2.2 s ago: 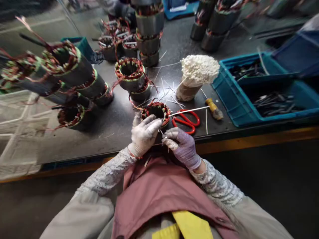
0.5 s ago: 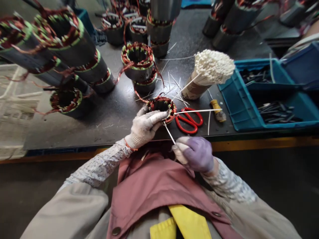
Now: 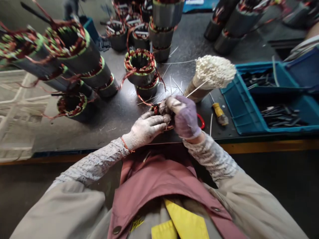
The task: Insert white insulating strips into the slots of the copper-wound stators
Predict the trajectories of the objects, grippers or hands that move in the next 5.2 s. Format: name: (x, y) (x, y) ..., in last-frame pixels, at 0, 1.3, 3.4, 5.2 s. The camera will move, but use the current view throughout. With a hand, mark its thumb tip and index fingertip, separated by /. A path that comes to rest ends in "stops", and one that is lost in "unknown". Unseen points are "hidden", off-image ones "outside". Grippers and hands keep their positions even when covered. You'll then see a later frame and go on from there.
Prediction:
copper-wound stator: (160, 116) (159, 123) (46, 98) (54, 98)
copper-wound stator: (141, 67) (141, 67) (141, 67) (159, 123)
red-handled scissors: (200, 122) (192, 146) hidden (194, 121)
left hand: (162, 132)/(168, 128) (159, 136)/(162, 129) (88, 89)/(88, 71) (159, 136)/(159, 133)
right hand: (174, 90)/(171, 105) (188, 141)/(185, 129) unknown

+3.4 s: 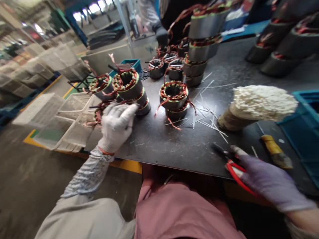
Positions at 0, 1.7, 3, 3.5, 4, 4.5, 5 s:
copper-wound stator: (174, 96) (188, 147) (193, 139) (194, 138) (192, 139) stops
white insulating strip: hidden hidden (215, 172) (204, 170) (203, 173) (198, 159) (199, 160)
left hand: (134, 111)/(136, 98) (186, 161)/(186, 157) (195, 156)/(199, 146) (192, 153)/(200, 141) (190, 153)/(199, 141) (194, 151)/(198, 145) (195, 151)/(199, 152)

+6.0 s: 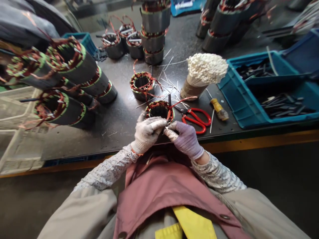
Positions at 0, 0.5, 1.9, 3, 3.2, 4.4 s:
white insulating strip: (167, 127) (167, 127) (197, 112) stops
left hand: (163, 124)/(167, 125) (163, 125)/(167, 124) (155, 135)/(156, 117) (150, 122)/(163, 121) (154, 122)/(158, 121) (166, 125)/(169, 113)
right hand: (165, 130)/(165, 132) (164, 130)/(165, 132) (189, 115)/(185, 106) (200, 78)/(201, 80) (228, 52)/(225, 53) (173, 142)/(170, 139)

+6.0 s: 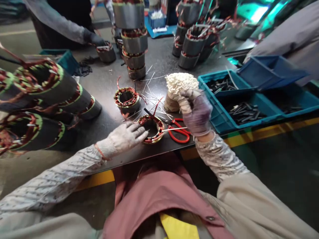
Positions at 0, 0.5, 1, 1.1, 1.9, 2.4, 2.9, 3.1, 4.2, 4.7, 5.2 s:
white insulating strip: hidden (171, 110) (171, 122) (171, 124) (170, 145) (161, 152) (159, 151) (154, 145) (157, 145) (158, 153) (158, 161)
left hand: (138, 137)/(148, 136) (139, 142)/(150, 137) (143, 142)/(152, 138) (144, 140)/(154, 138) (150, 143)/(154, 132) (149, 141)/(155, 130) (152, 141)/(156, 128) (153, 140)/(154, 125) (153, 141)/(158, 139) (153, 145)/(157, 140) (151, 149)/(151, 128)
right hand: (174, 99)/(175, 101) (189, 85)/(188, 84) (175, 109)/(174, 104) (174, 131)/(174, 124) (184, 176)/(184, 174) (173, 176)/(171, 174) (167, 170)/(164, 169) (157, 152)/(155, 151) (152, 141)/(154, 142) (164, 135)/(160, 148) (196, 115)/(186, 115)

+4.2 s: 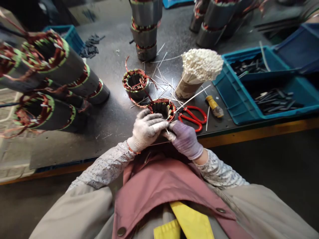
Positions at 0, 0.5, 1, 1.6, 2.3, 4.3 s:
copper-wound stator: (161, 113) (162, 114) (159, 113) (155, 122) (157, 121) outside
red-handled scissors: (189, 117) (189, 117) (189, 117) (196, 139) (189, 140) (187, 127)
white insulating strip: (167, 131) (167, 139) (167, 147) (167, 147) hidden hidden
left hand: (164, 126)/(168, 125) (163, 131)/(168, 126) (161, 135)/(162, 113) (158, 135)/(160, 125) (158, 135)/(161, 125) (33, 104)/outside
right hand: (162, 127)/(164, 128) (179, 119)/(172, 134) (220, 97)/(206, 98) (192, 135)/(188, 123) (185, 136)/(182, 124) (188, 124)/(183, 115)

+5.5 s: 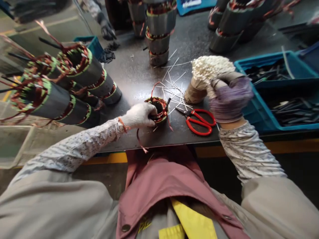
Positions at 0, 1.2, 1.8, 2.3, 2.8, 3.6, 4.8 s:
copper-wound stator: (156, 112) (156, 113) (160, 113) (158, 114) (158, 112) (162, 113) (167, 116)
white insulating strip: hidden (176, 125) (169, 135) (166, 127) (167, 116) hidden (196, 112)
left hand: (154, 123)/(155, 117) (155, 124)/(157, 121) (159, 126)/(163, 111) (163, 121)/(166, 121) (161, 123)/(166, 118) (154, 126)/(161, 118) (165, 127)/(172, 122)
right hand: (207, 85)/(209, 82) (193, 144)/(191, 144) (177, 153)/(173, 151) (168, 132)/(166, 132) (165, 124)/(166, 124) (172, 121)/(168, 111) unknown

